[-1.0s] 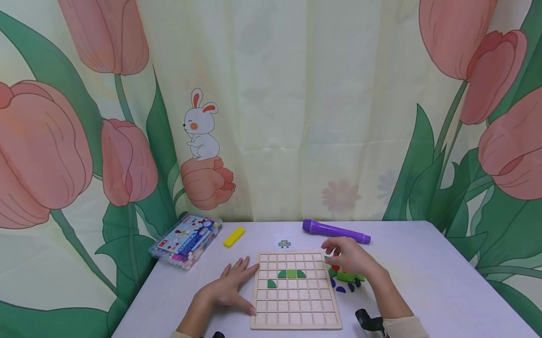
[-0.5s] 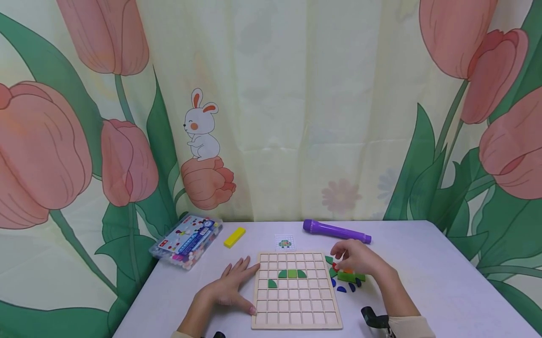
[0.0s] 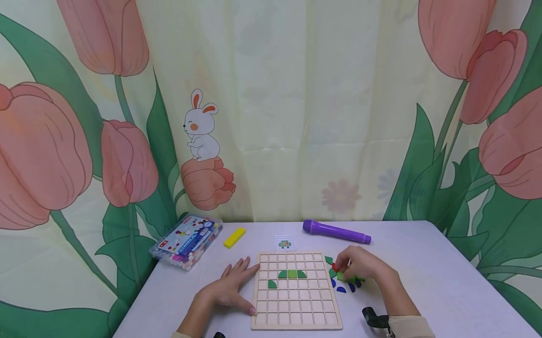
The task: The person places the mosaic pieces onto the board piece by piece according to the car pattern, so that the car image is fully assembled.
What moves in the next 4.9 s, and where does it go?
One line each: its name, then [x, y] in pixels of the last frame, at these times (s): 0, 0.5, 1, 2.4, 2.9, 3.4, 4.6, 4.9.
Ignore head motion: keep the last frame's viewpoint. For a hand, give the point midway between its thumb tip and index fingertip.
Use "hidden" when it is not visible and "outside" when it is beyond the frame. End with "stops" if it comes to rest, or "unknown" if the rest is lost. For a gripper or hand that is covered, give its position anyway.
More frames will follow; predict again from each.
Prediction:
light green square tile: [340, 276] [340, 276] [340, 276] [335, 269] [324, 260] [314, 258] [291, 270] [286, 275]
right hand: [344, 277] [342, 278] [343, 278] [334, 267] [325, 261] [316, 260] [294, 273] [289, 280]

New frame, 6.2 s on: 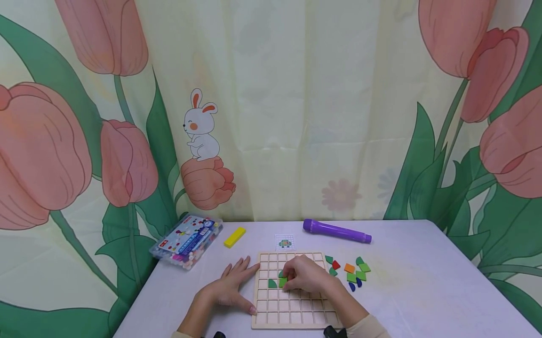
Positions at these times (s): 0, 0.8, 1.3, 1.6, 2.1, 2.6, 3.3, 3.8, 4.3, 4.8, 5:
right hand: [285, 287] [285, 288] [284, 288] [281, 288] [277, 288] [271, 289] [271, 288] [272, 287] [270, 280] [272, 286] [273, 285]

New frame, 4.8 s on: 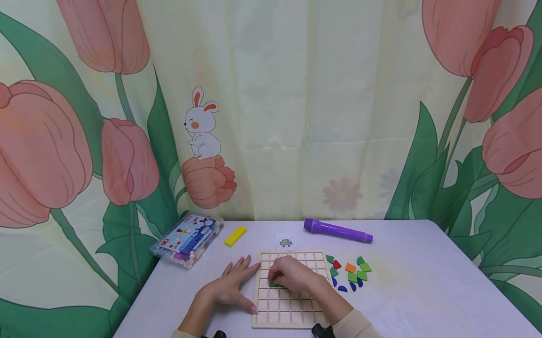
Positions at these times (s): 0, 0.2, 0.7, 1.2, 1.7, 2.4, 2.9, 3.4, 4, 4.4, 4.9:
orange square tile: [351, 268] [351, 268] [351, 268] [351, 268] [351, 268] [351, 268] [349, 267] [348, 266] [347, 264] [337, 253] [321, 251]
right hand: [273, 285] [273, 284] [278, 281] [296, 267] [328, 254] [348, 263] [351, 268] [350, 268] [348, 267] [339, 255] [324, 252]

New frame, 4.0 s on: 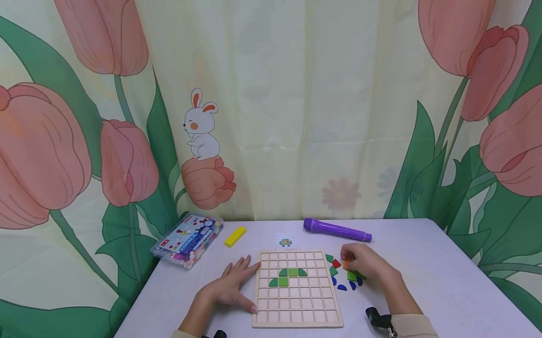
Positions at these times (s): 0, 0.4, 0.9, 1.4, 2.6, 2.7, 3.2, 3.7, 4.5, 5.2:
orange square tile: [346, 263] [336, 252] [320, 250] [308, 257] [293, 280] stops
right hand: [347, 266] [339, 254] [323, 252] [310, 260] [295, 285] [295, 285] [295, 285] [296, 285] [314, 255] [331, 255]

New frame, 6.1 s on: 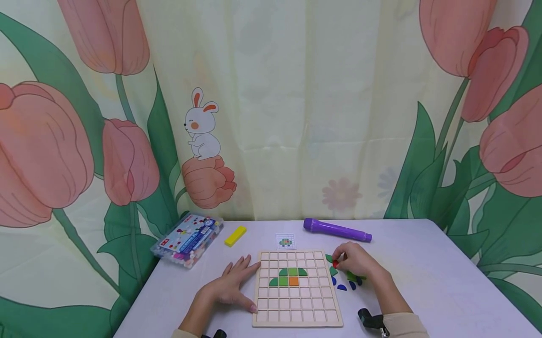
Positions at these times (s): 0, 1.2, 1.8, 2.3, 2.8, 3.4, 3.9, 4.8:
red quarter-circle tile: [335, 264] [339, 264] [333, 260] [326, 258] [313, 258] [304, 272] [303, 280] [303, 281]
right hand: [338, 265] [342, 267] [334, 261] [327, 260] [313, 260] [304, 274] [302, 281] [302, 284]

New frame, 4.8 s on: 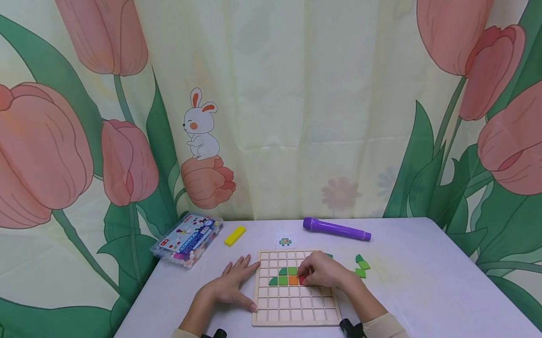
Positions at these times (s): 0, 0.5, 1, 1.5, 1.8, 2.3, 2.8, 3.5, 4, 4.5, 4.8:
dark green quarter-circle tile: [330, 255] [330, 255] [330, 255] [330, 255] [330, 255] [328, 257] [329, 257] [331, 256] [327, 249] [322, 247] [319, 247]
right hand: [302, 283] [303, 281] [311, 257] [326, 251] [332, 247] [331, 255] [330, 259] [333, 258] [330, 248] [321, 246] [318, 247]

